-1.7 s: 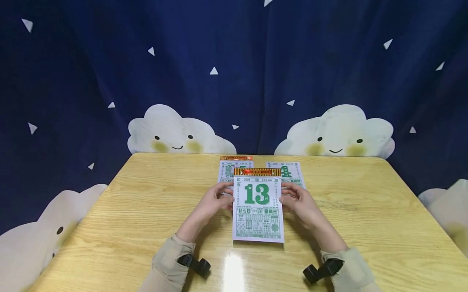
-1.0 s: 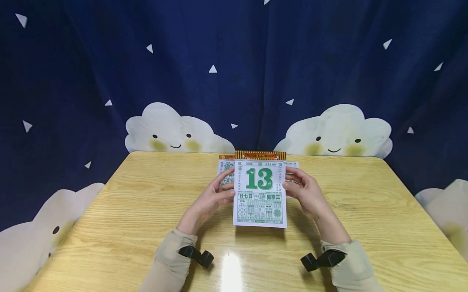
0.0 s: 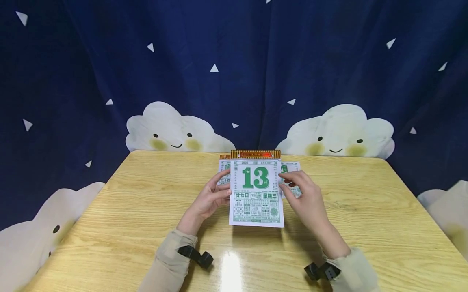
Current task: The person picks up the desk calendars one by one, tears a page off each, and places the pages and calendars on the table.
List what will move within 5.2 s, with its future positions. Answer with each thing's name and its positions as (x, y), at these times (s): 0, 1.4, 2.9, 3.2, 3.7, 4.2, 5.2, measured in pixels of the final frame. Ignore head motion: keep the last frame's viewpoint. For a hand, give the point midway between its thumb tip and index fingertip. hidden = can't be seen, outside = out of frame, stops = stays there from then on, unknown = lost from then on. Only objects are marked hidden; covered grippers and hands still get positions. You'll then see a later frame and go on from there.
calendar page with green number 13: (257, 192) (255, 188) (264, 179) (264, 178) (268, 172) (271, 172) (274, 176)
right hand: (281, 181) (264, 213) (283, 180) (279, 181) (288, 176) (293, 174) (291, 172)

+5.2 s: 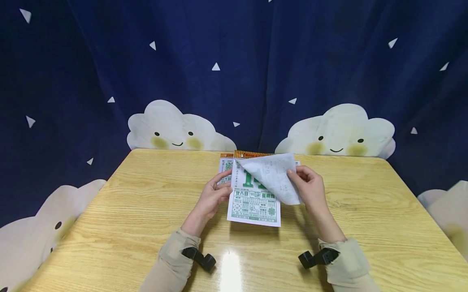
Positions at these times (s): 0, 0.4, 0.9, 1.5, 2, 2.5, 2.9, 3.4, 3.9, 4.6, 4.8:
green-and-white tear-off calendar with red-gold binding: (255, 189) (255, 187) (252, 183) (251, 183) (251, 183) (245, 180) (240, 176) (239, 175) (235, 182) (232, 191) (231, 193)
calendar page with green number 13: (274, 174) (277, 176) (279, 171) (284, 167) (286, 168) (293, 160) (302, 150) (307, 152) (312, 155) (317, 160) (316, 164)
left hand: (233, 180) (232, 179) (229, 177) (229, 177) (228, 176) (224, 175) (220, 173) (217, 172) (215, 177) (212, 185) (211, 187)
right hand: (291, 171) (293, 173) (297, 171) (307, 170) (311, 168) (317, 167) (328, 166) (333, 167) (338, 168) (342, 172) (342, 175)

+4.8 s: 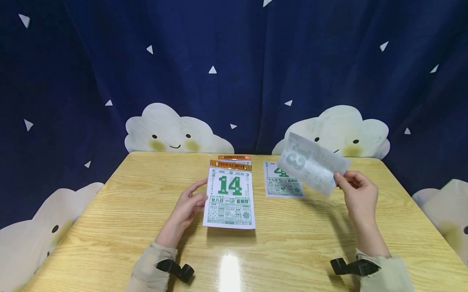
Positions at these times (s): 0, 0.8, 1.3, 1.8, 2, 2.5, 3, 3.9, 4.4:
green-and-white tear-off calendar with red-gold binding: (230, 195) (227, 209) (227, 218) (227, 224) (226, 227) (228, 231) stops
calendar page with green number 13: (313, 165) (313, 175) (313, 179) (312, 182) (310, 184) (309, 187) (297, 205) (288, 225) (287, 228)
left hand: (209, 189) (208, 199) (209, 206) (208, 211) (208, 214) (211, 218) (210, 222) stops
right hand: (338, 175) (338, 181) (338, 184) (336, 186) (335, 186) (334, 189) (318, 206) (290, 250) (288, 256)

